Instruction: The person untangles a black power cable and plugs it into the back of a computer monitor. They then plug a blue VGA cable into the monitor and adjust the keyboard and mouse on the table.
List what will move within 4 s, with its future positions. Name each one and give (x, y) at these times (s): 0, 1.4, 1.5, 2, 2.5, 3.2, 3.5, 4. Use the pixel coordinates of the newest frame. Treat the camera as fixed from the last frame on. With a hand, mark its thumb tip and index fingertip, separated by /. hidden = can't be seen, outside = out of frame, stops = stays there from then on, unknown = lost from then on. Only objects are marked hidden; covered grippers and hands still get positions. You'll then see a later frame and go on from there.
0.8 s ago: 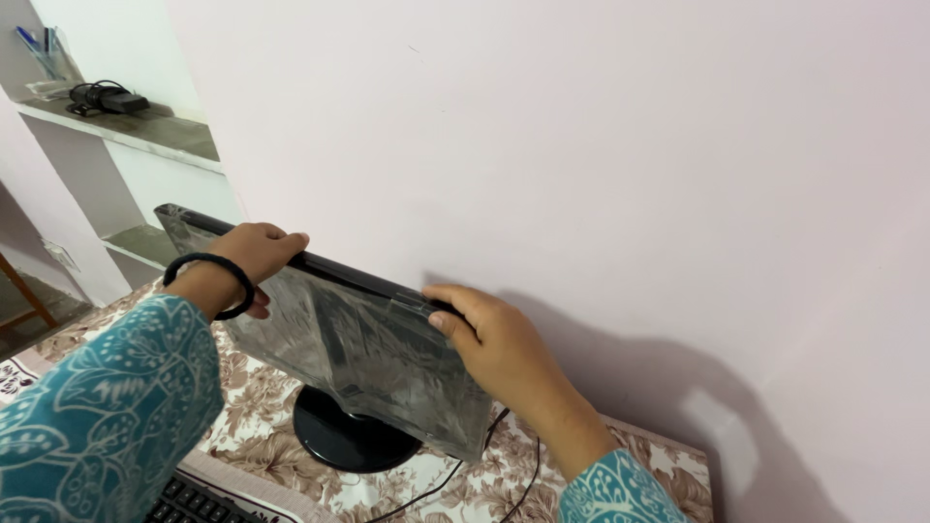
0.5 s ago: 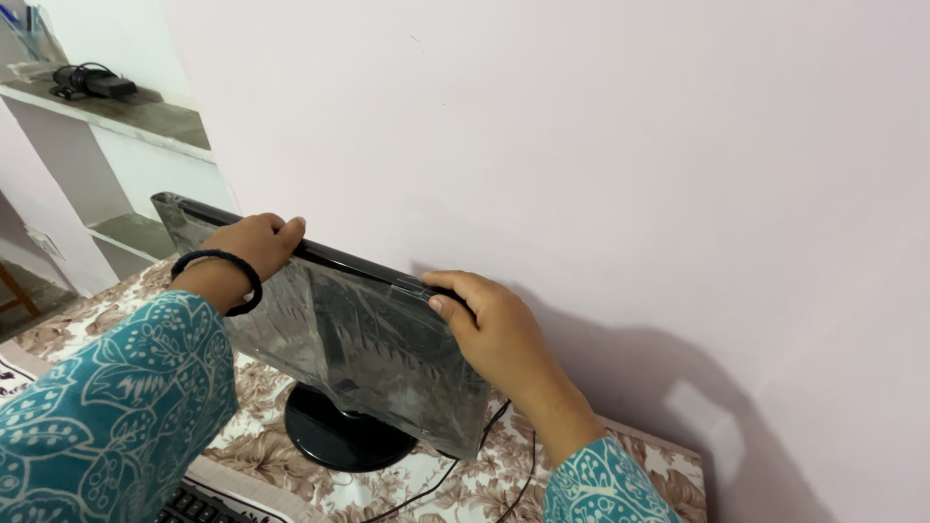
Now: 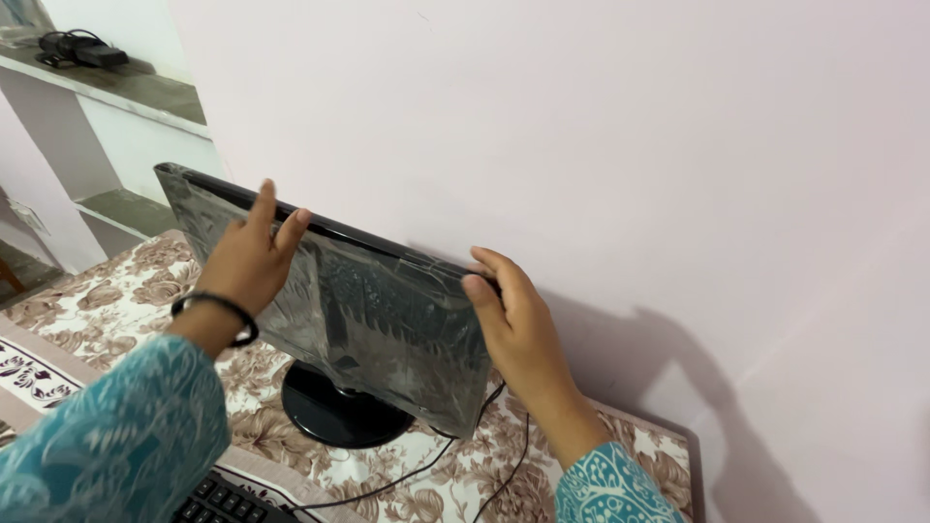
black keyboard: (221, 504) (221, 504) (221, 504) (221, 504) (221, 504) outside outside (269, 518)
left hand: (301, 213)/(265, 189) (436, 452)/(446, 444) (436, 449)/(441, 445) (380, 499)/(391, 476) (197, 500)/(189, 473) (102, 518)/(84, 484) (126, 481)/(115, 471) (168, 458)/(174, 434)
right hand: (468, 276)/(476, 250) (481, 395)/(468, 380) (476, 420)/(472, 401) (496, 475)/(485, 459) outside outside outside outside

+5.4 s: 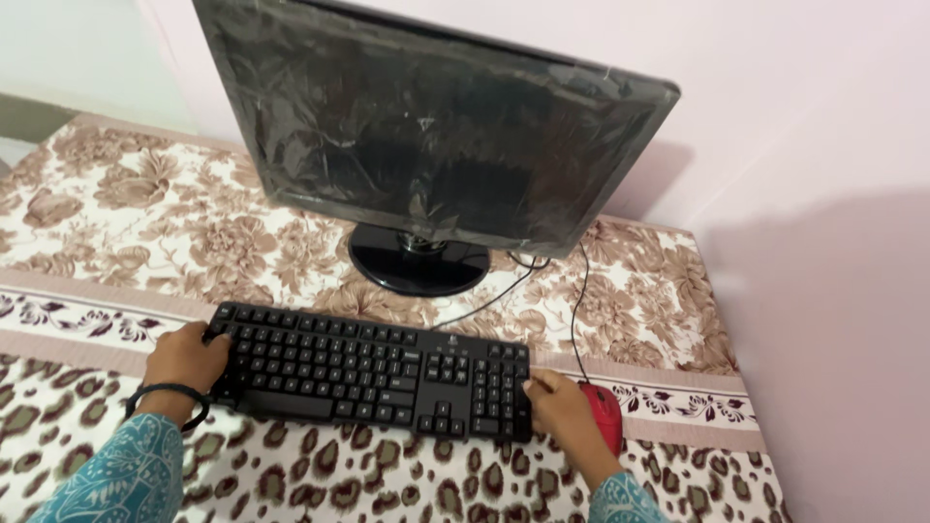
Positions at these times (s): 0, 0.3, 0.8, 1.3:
red wired mouse: (604, 417) (604, 417) (598, 413) (601, 388)
left hand: (225, 336)/(207, 335) (220, 331)/(207, 328) (291, 312)/(289, 277) (329, 330)/(325, 293)
right hand: (525, 384)/(518, 378) (523, 386)/(519, 380) (581, 437)/(611, 385) (573, 393)/(606, 363)

